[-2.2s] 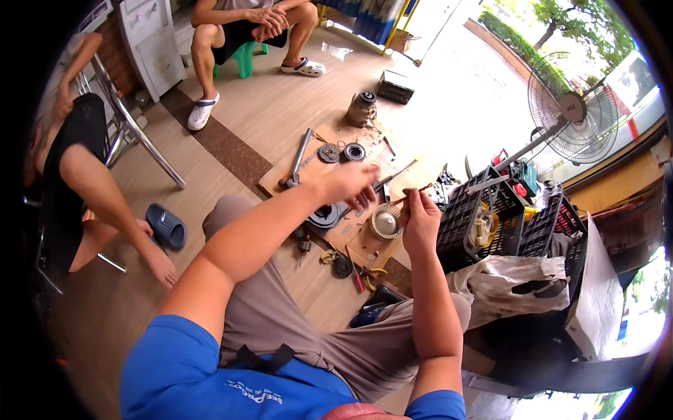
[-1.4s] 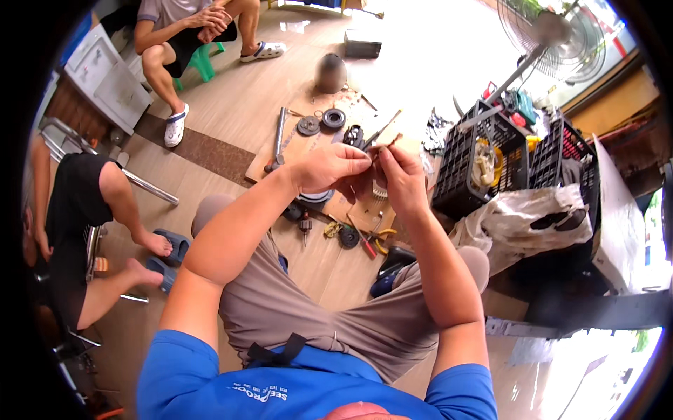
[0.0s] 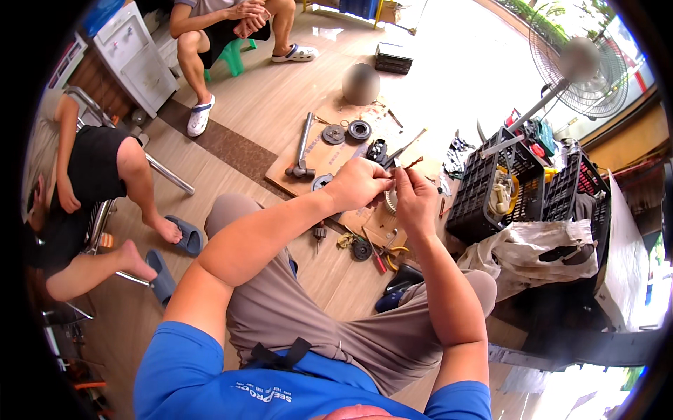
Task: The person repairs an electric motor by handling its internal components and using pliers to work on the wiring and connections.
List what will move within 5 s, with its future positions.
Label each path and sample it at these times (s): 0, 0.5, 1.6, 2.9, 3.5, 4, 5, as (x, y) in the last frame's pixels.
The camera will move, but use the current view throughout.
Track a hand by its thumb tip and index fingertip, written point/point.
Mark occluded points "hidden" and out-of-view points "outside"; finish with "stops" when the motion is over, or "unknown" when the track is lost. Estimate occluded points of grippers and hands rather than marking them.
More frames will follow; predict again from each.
short red wire: (407, 167) (414, 165) (377, 132) (371, 146) (386, 141) (378, 151) (401, 167)
left hand: (394, 181)/(388, 192) (391, 171)/(393, 193) (356, 146)/(355, 157) (359, 159)/(354, 172) (373, 156)/(370, 170) (371, 161)/(369, 171) (385, 181)/(383, 193)
right hand: (398, 172)/(392, 175) (407, 169)/(396, 170) (370, 144)/(365, 150) (463, 260)/(487, 254) (568, 250)/(569, 251) (519, 233)/(526, 229) (395, 177)/(391, 181)

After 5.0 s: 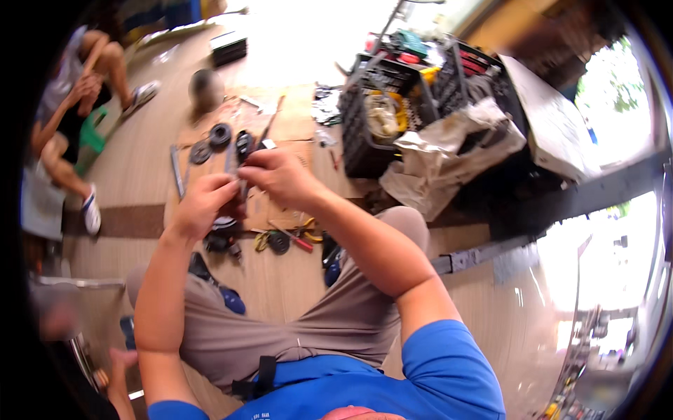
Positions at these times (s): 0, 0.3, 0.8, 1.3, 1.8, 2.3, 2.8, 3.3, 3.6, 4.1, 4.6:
short red wire: (246, 157) (251, 158) (237, 151) (239, 155) (240, 151) (246, 150) (248, 145) (257, 153) (259, 148) (257, 153) (255, 157)
left hand: (238, 181)/(243, 192) (240, 181)/(236, 191) (223, 175)/(225, 184) (233, 178)/(230, 184) (228, 175)/(238, 188) (236, 173)/(232, 178) (235, 169)/(245, 184) (241, 181)/(237, 185) (244, 175)/(249, 187) (244, 177)/(241, 179) (245, 162)/(255, 171)
right hand: (243, 172)/(245, 176) (242, 169)/(246, 173) (229, 163)/(232, 171) (234, 165)/(236, 171) (234, 168)/(231, 173) (242, 164)/(238, 173) (246, 160)/(242, 167) (248, 163)/(247, 174) (249, 161)/(246, 167) (251, 164)/(251, 174) (254, 167)/(254, 180)

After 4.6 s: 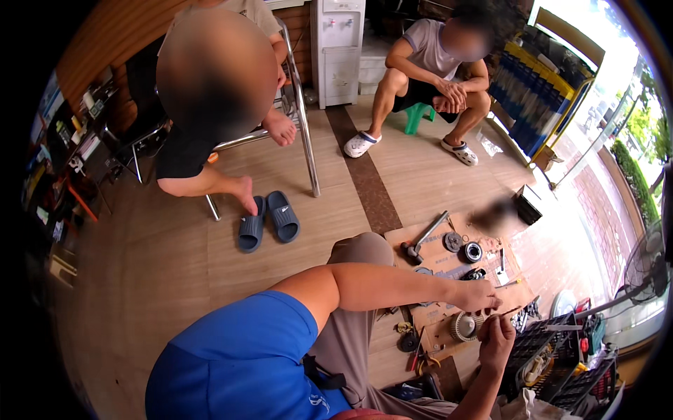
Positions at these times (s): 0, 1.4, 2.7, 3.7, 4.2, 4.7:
short red wire: (506, 313) (490, 313) (487, 296) (485, 302) (482, 297) (478, 294)
left hand: (499, 307)/(493, 315) (506, 303)/(504, 310) (502, 279)/(499, 290) (501, 282)/(501, 294) (500, 278)/(497, 288) (494, 271)/(492, 280)
right hand: (498, 315)/(490, 320) (484, 320)/(481, 319) (477, 305)/(471, 309) (473, 310)/(462, 312) (470, 306)/(466, 309) (471, 301)/(469, 309)

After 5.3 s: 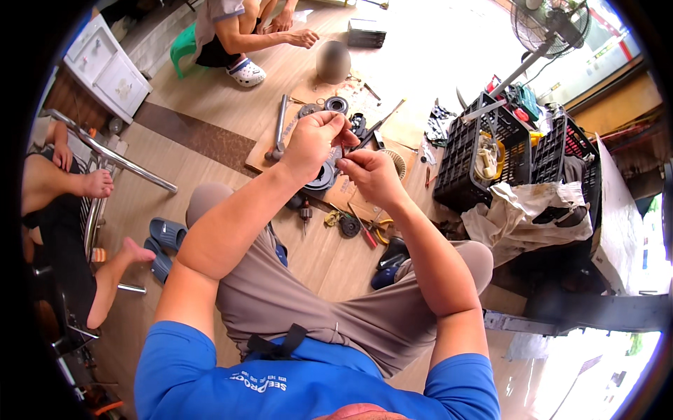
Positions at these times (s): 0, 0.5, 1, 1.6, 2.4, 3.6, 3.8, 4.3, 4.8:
right hand: (340, 163)/(339, 168) (341, 156)/(339, 170) (338, 164)/(336, 179) (346, 153)/(338, 172) (347, 155)/(350, 155) (347, 154)/(345, 168) (345, 157)/(345, 171) (345, 157)/(347, 167) (347, 156)/(345, 174)

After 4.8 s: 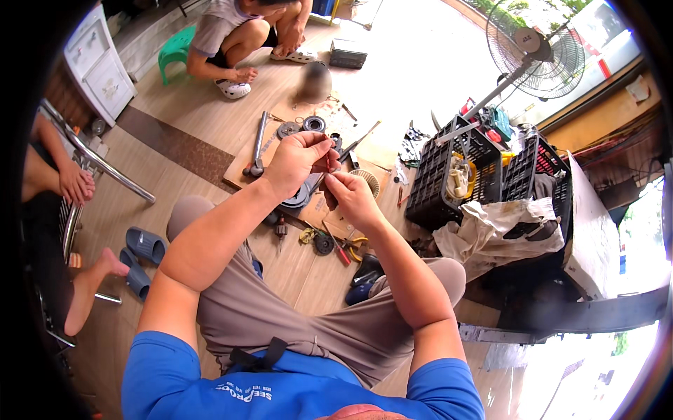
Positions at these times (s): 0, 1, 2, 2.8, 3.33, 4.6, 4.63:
left hand: (327, 140)/(333, 146) (323, 140)/(328, 146) (326, 142)/(331, 148) (319, 133)/(325, 145) stops
right hand: (326, 176)/(323, 193) (330, 179)/(331, 181) (327, 182)/(330, 182) (327, 184)/(329, 184) (325, 181)/(324, 193) stops

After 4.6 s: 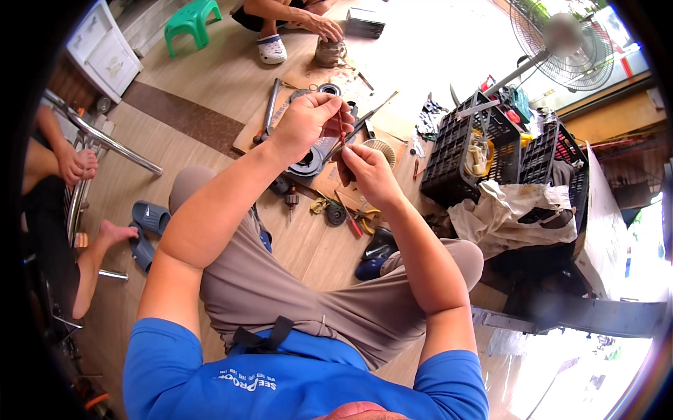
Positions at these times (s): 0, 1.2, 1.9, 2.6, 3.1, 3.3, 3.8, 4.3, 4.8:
short red wire: (341, 128) (344, 131) (343, 131) (348, 132) (346, 137) (349, 137) (352, 135) (411, 143) (406, 202)
left hand: (338, 96)/(351, 112) (342, 105)/(346, 116) (344, 105)/(350, 115) (343, 104)/(353, 114) (354, 122)/(357, 121) (355, 120)/(356, 120) (350, 112)/(355, 113) (300, 47)/(310, 51) (240, 34)/(251, 39)
right hand: (345, 148)/(337, 163) (345, 153)/(348, 153) (340, 154)/(337, 164) (343, 153)/(340, 168) (341, 152)/(337, 167) (342, 152)/(341, 168) (350, 149)/(345, 157) (409, 160)/(409, 168) (403, 211)/(412, 214)

